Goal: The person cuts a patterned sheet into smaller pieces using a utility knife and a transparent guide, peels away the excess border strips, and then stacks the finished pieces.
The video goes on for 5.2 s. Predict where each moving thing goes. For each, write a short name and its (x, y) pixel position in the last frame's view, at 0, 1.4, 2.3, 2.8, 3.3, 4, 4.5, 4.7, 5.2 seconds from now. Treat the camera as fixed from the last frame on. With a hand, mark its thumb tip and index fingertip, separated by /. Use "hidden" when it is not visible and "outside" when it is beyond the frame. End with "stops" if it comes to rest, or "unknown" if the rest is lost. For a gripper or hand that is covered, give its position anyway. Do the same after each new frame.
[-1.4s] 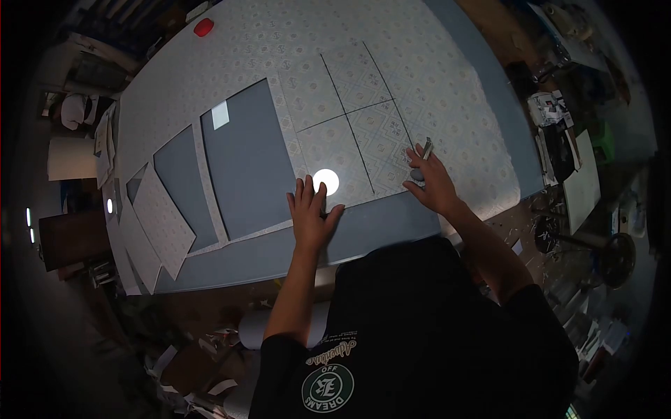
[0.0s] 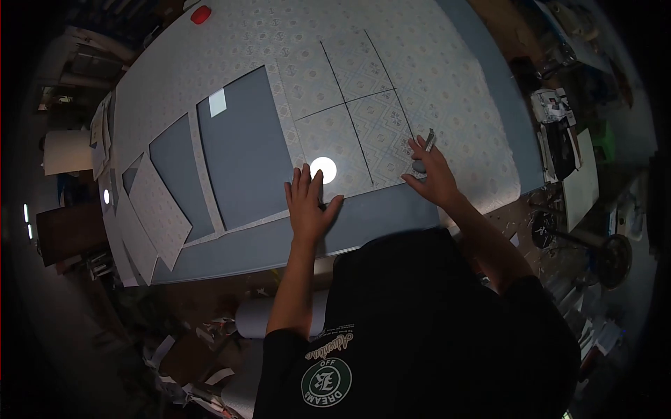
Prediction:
grey utility knife: (425, 153) (426, 151) (445, 176) (441, 177) (437, 175) (419, 124) (375, 32) (376, 35) (370, 19)
left hand: (340, 198)/(320, 172) (339, 198)/(320, 173) (377, 157)/(369, 138) (393, 154)/(384, 125) (393, 154)/(382, 116) (363, 88)/(349, 55) (364, 88)/(350, 52) stops
right hand: (407, 177)/(411, 142) (407, 177)/(410, 143) (440, 182)/(447, 173) (437, 182)/(443, 173) (435, 179)/(440, 173) (415, 126)/(419, 118) (372, 34)/(378, 30) (373, 36)/(379, 32) (369, 25)/(369, 21)

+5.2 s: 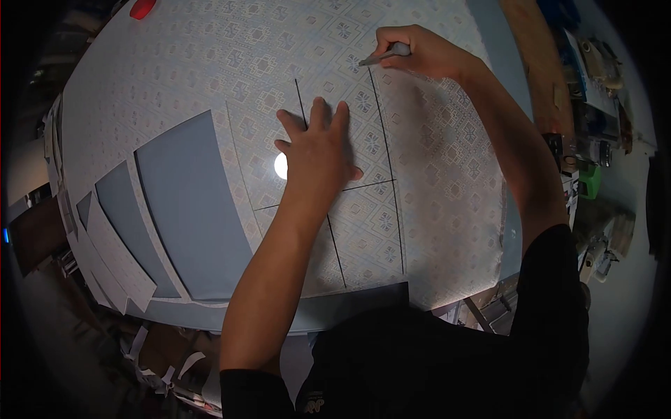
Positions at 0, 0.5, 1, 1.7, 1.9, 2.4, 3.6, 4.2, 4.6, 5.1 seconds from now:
grey utility knife: (385, 54) (235, 83) (312, 71) (421, 279) (422, 280) (422, 280) (302, 305) (305, 311) (294, 316) (272, 277)
transparent guide with black cross lines: (323, 194) (319, 194) (320, 196) (323, 212) (322, 215) (324, 214) (320, 214) (319, 205) (321, 204) (324, 204)
left hand: (347, 176)/(343, 106) (350, 175)/(338, 107) (351, 195)/(337, 166) (331, 278)/(314, 227) (333, 279)/(318, 227) (330, 275)/(316, 224) (298, 266)/(311, 226) (293, 260)/(311, 225) (301, 251)/(316, 210) (294, 254)/(313, 212)
right hand: (381, 66)/(381, 57) (237, 95)/(234, 84) (305, 80)/(308, 69) (420, 283)/(415, 278) (422, 284)/(418, 281) (424, 283)/(421, 281) (303, 307)/(300, 305) (304, 313)/(301, 311) (291, 317)/(297, 317) (270, 276)/(274, 278)

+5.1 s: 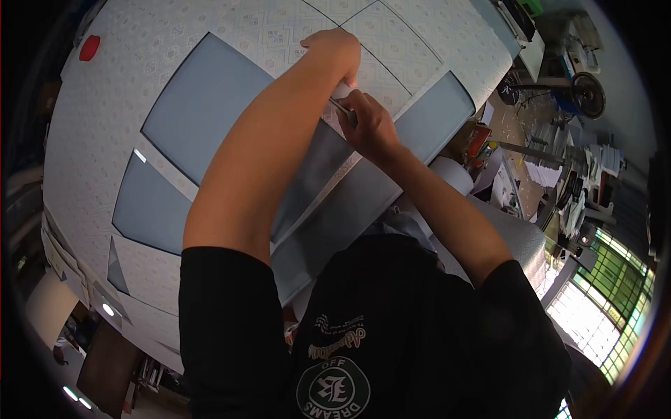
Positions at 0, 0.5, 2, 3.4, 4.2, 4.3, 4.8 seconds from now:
grey utility knife: (344, 111) hidden (472, 95) (426, 66) stops
transparent guide with black cross lines: (344, 31) (353, 29) (232, 121) (231, 102) (100, 109) stops
left hand: (348, 90)/(338, 56) (308, 40)/(299, 14) (230, 145)/(204, 114) (266, 177)/(264, 177) (186, 101)/(194, 105) (243, 92)/(246, 95) (330, 68)/(306, 75)
right hand: (341, 114)/(347, 106) (304, 85)/(307, 74) (471, 97)/(473, 90) (425, 76)/(421, 58) stops

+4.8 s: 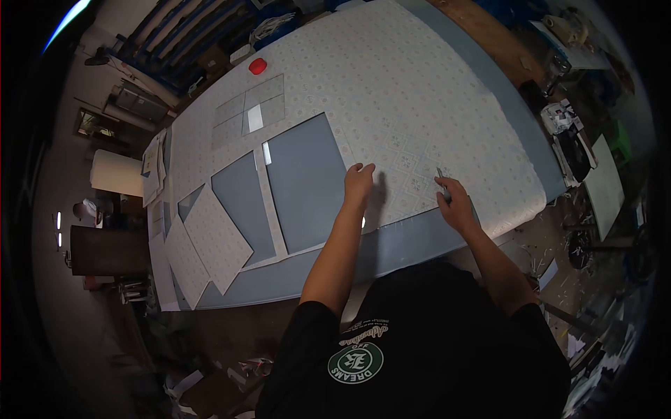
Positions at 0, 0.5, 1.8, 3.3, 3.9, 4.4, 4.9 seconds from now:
grey utility knife: (443, 185) (459, 181) (482, 202) (486, 191) (349, 255) (245, 242) (195, 252)
patterned rectangular piece: (386, 159) (393, 152) (227, 235) (227, 235) (221, 240) (199, 246) (185, 267)
thin patterned border strip: (407, 218) (407, 218) (418, 214) (364, 280) stops
left hand: (373, 166)/(364, 167) (379, 185)/(373, 183) (455, 210)/(464, 194) (269, 302)/(255, 304) (226, 275)/(210, 283) (192, 279)/(185, 275) (185, 295)/(185, 297)
right hand: (441, 194)/(439, 181) (452, 189)/(454, 175) (478, 203)/(480, 197) (482, 194)/(483, 185) (346, 256)/(346, 246) (243, 246)/(242, 239) (195, 257)/(192, 248)

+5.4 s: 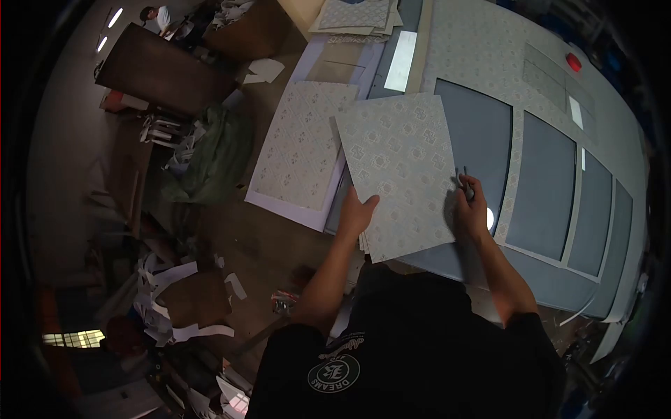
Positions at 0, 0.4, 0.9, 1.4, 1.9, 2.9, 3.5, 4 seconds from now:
grey utility knife: (467, 185) (475, 183) (523, 186) (523, 200) (467, 205) (463, 215) stops
patterned rectangular piece: (401, 173) (434, 143) (474, 139) (486, 144) (314, 88) (310, 142) stops
left hand: (375, 196)/(364, 185) (375, 184)/(369, 171) (403, 156)/(391, 134) (425, 168)/(419, 148) (259, 106)/(253, 91) (279, 144)/(276, 133) (281, 145)/(273, 142) (280, 143)/(272, 142)
right hand: (460, 192)/(462, 180) (465, 175)/(471, 168) (514, 177)/(516, 165) (514, 189)/(519, 178) (453, 207)/(456, 195) (450, 217)/(452, 208) stops

